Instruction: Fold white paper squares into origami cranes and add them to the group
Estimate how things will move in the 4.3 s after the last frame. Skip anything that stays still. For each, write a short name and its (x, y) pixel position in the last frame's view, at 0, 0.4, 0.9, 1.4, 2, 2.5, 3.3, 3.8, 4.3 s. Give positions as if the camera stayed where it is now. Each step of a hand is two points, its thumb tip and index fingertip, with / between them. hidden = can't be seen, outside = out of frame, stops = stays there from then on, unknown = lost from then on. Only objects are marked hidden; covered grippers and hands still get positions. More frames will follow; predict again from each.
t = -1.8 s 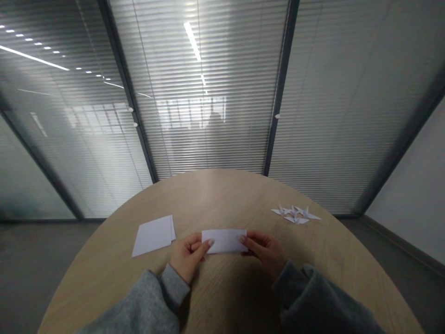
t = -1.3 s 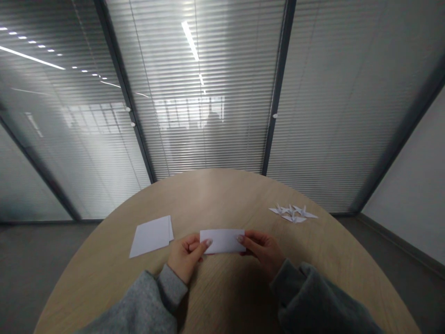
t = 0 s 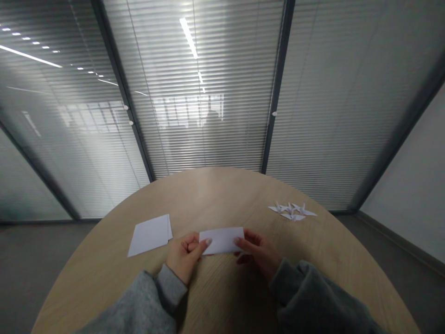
left hand: (214, 239)/(203, 253) (216, 240)/(207, 253) (216, 241)/(209, 254) (213, 238)/(206, 251) (211, 237)/(206, 248) (210, 234)/(208, 243) (217, 240)/(212, 251) (219, 243)/(217, 242) (227, 260)/(224, 256)
right hand: (234, 238)/(231, 239) (227, 251)/(229, 252) (226, 251)/(230, 254) (228, 245)/(230, 250) (232, 241)/(235, 250) (236, 235)/(237, 250) (229, 247)/(230, 253) (229, 248)/(229, 256) (227, 250)/(229, 257)

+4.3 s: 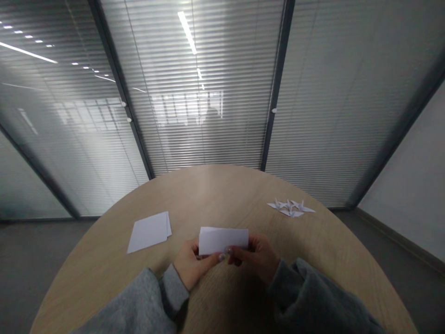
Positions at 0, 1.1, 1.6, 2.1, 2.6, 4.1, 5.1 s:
white origami paper square: (223, 240) (227, 235) (227, 232) (230, 235) (230, 231) (222, 223) (229, 232)
left hand: (226, 255)/(223, 252) (221, 246)/(219, 261) (218, 243)/(219, 258) (219, 244)/(220, 260) (216, 239)/(222, 256) (211, 234)/(213, 244) (208, 234)/(216, 245)
right hand: (226, 246)/(227, 253) (229, 241)/(232, 249) (229, 243)/(228, 243) (227, 248)/(227, 246) (229, 241)/(231, 244) (235, 230)/(229, 241) (247, 216)/(236, 227)

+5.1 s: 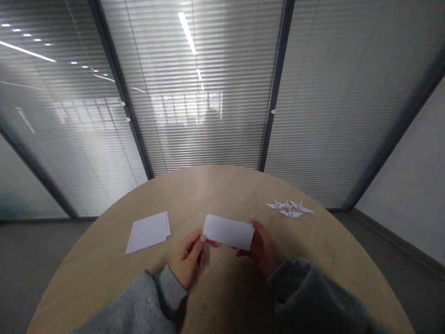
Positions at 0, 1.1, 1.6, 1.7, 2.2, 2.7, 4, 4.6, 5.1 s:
white origami paper square: (228, 232) (230, 239) (231, 246) (231, 247) (231, 249) (230, 256) (224, 248) (223, 244) (222, 241)
left hand: (207, 234)/(215, 246) (208, 234)/(211, 250) (209, 234)/(211, 250) (209, 235)/(212, 251) (209, 235)/(212, 250) (211, 236)/(210, 253) (223, 258)/(217, 229) (216, 239)/(218, 241) (211, 235)/(212, 242)
right hand: (246, 217)/(235, 228) (241, 223)/(226, 236) (240, 231)/(226, 238) (240, 232)/(224, 239) (237, 238)/(224, 242) (230, 249)/(222, 247) (227, 258)/(229, 242) (235, 234)/(234, 229) (235, 233)/(233, 233)

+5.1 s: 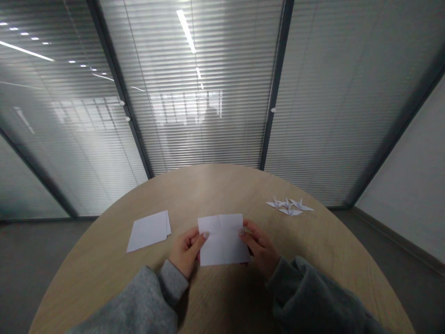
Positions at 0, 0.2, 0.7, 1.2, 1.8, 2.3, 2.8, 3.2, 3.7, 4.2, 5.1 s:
white origami paper square: (222, 239) (223, 239) (220, 230) (227, 231) (229, 237) (229, 239) (229, 240) (227, 236) (227, 235) (227, 236) (224, 233)
left hand: (212, 233)/(212, 240) (210, 231)/(209, 241) (206, 230)/(209, 231) (214, 237)/(218, 241) (223, 248)/(222, 252) (223, 247)/(222, 253) (222, 248)/(221, 254) (220, 244)/(218, 251) (220, 244)/(219, 249) (221, 245)/(221, 249) (220, 242)/(218, 246)
right hand: (235, 231)/(233, 231) (235, 230)/(232, 229) (242, 232)/(243, 209) (232, 241)/(238, 239) (232, 237)/(233, 223) (231, 237)/(236, 224) (230, 237)/(239, 233) (230, 241)/(236, 228) (228, 244)/(236, 228) (228, 244)/(238, 229) (230, 241)/(239, 226)

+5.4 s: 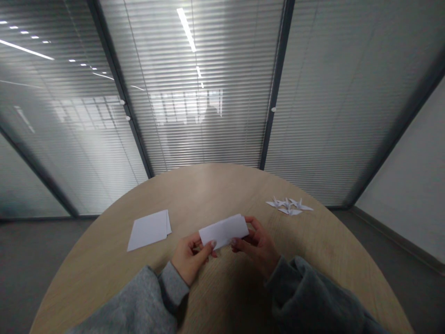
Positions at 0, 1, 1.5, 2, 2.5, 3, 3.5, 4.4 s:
left hand: (219, 241)/(218, 244) (215, 236)/(212, 238) (222, 248)/(219, 240) (221, 248)/(221, 245) (221, 246)/(220, 248) (217, 241)/(220, 249) (212, 234)/(220, 245) (218, 240)/(223, 247)
right hand: (231, 239)/(238, 225) (236, 229)/(234, 224) (228, 238)/(226, 239) (227, 245)/(223, 242) (228, 244)/(225, 244) (229, 239)/(228, 241) (231, 235)/(229, 238) (232, 237)/(231, 241)

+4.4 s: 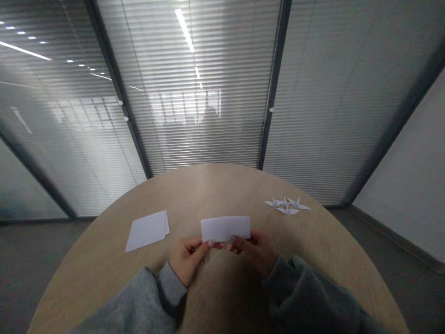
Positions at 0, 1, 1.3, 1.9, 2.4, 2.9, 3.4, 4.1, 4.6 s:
white origami paper square: (225, 229) (219, 229) (223, 236) (224, 247) (224, 256) (224, 256) (224, 257) (223, 256) (216, 254)
left hand: (216, 240)/(221, 247) (212, 236)/(214, 244) (215, 244)/(212, 253) (210, 248)/(213, 256) (211, 250)/(208, 267) (205, 255)/(210, 265) (206, 258)/(212, 263) (206, 258)/(215, 257) (211, 258)/(220, 255)
right hand: (230, 236)/(229, 241) (228, 238)/(224, 238) (227, 245)/(228, 245) (231, 247)/(239, 260) (230, 251)/(230, 257) (233, 252)/(230, 258) (235, 257)/(230, 259) (236, 260)/(230, 259) (227, 257)/(226, 257)

